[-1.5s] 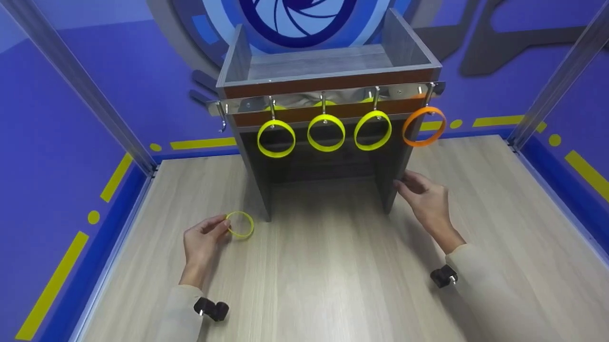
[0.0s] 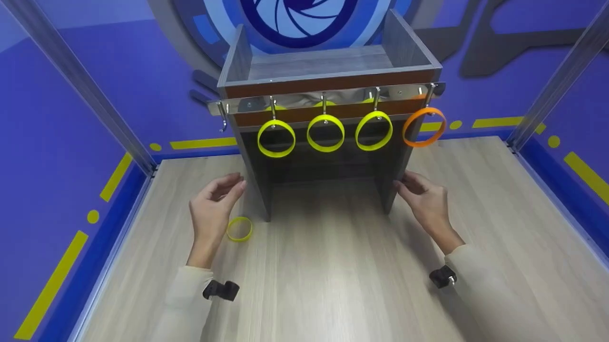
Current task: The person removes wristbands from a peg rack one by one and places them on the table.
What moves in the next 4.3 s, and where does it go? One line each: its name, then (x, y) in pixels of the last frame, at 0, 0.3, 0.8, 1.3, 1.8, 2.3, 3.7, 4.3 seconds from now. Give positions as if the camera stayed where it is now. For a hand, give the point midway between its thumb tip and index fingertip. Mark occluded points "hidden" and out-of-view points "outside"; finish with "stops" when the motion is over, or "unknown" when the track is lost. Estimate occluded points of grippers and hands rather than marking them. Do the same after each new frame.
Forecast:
yellow wristband: (276, 139) (276, 139) (276, 139) (278, 139) (275, 138) (272, 134) (210, 187) (203, 212)
left hand: (246, 184) (252, 168) (260, 151) (266, 151) (263, 147) (257, 141) (199, 194) (194, 218)

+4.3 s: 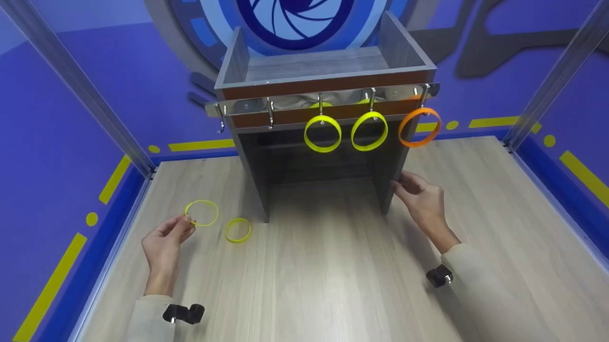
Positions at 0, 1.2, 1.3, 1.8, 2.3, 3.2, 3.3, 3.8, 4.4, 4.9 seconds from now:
yellow wristband: (202, 213) (209, 233) stops
left hand: (192, 219) (198, 238) (197, 239) (199, 225) (229, 186) (281, 150) (286, 149) (306, 146) (312, 145) (307, 139)

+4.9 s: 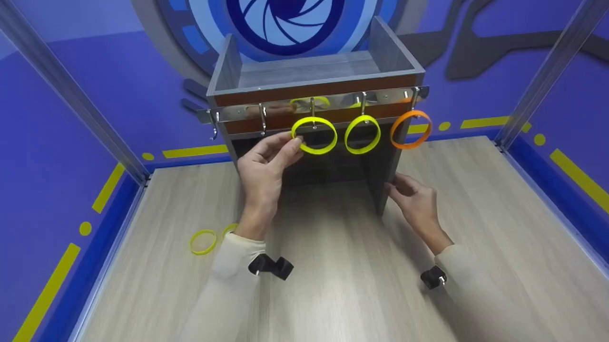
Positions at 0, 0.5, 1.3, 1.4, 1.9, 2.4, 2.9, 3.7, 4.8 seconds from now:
yellow wristband: (314, 135) (294, 143) (223, 184) (213, 189) (178, 212) (168, 228) (163, 241) (168, 248) hidden
left hand: (301, 143) (280, 152) (214, 192) (205, 198) (170, 220) (162, 236) (156, 249) (160, 257) (197, 205)

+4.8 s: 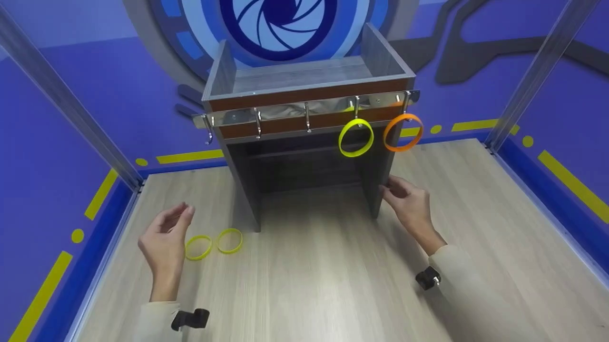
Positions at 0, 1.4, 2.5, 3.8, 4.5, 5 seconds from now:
yellow wristband: (356, 138) (356, 138) (355, 138) (342, 147) (272, 189) (238, 220)
left hand: (193, 210) (303, 162) (346, 151) (331, 156) (263, 197) (226, 225)

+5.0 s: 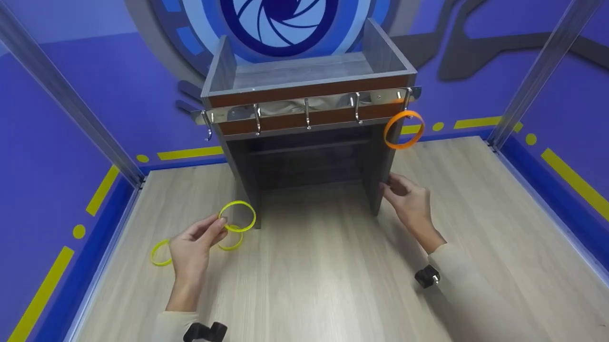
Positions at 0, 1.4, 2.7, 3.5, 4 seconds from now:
yellow wristband: (238, 217) (160, 273) (155, 283) stops
left hand: (226, 222) (147, 281) (143, 284) (214, 226) (265, 203)

